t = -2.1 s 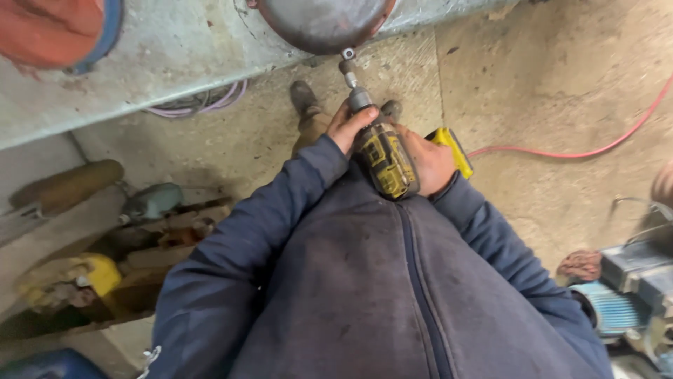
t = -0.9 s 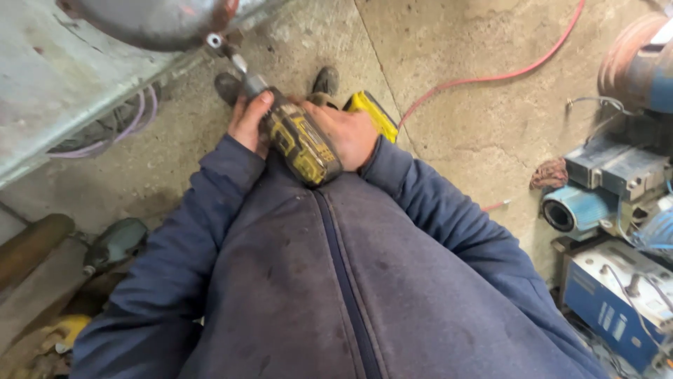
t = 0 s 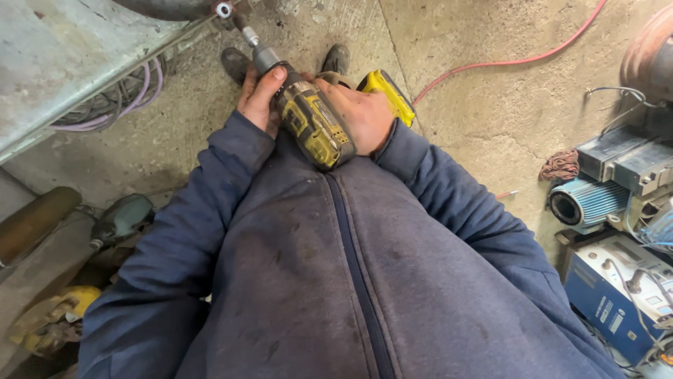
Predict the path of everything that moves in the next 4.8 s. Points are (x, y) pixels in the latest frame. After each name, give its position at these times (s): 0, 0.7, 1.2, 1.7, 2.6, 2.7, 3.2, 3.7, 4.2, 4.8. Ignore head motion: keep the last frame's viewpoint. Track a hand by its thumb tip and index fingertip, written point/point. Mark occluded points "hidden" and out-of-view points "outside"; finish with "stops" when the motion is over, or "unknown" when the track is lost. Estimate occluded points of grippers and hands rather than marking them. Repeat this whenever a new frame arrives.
yellow and black cordless drill: (310, 120) (313, 122) (311, 124) (312, 122) (329, 128) (336, 130) (336, 124) (340, 119) stops
left hand: (278, 73)/(279, 62) (281, 73)/(281, 61) (281, 74)/(280, 58) (280, 75)/(280, 59) (297, 92)/(290, 70) (301, 96)/(297, 80) (303, 77)/(301, 76) (307, 77)/(313, 73) (305, 76)/(310, 70) (303, 73)/(308, 72)
right hand: (322, 123)/(313, 75) (325, 124)/(318, 79) (327, 123)/(320, 81) (327, 119)/(316, 82) (333, 118)/(318, 89) (341, 112)/(327, 96) (339, 116)/(322, 90) (340, 109)/(327, 99) (341, 113)/(329, 96) (341, 115)/(323, 94)

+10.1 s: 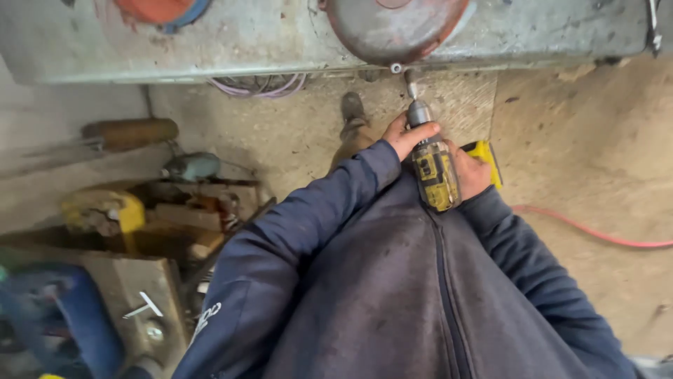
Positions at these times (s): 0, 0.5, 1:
yellow and black cordless drill: (434, 168) (399, 165) (407, 171)
left hand: (432, 127)/(428, 118) (395, 123)/(392, 119) (405, 129)/(407, 126)
right hand: (435, 166)/(440, 142) (411, 170)/(418, 138) (418, 176)/(431, 141)

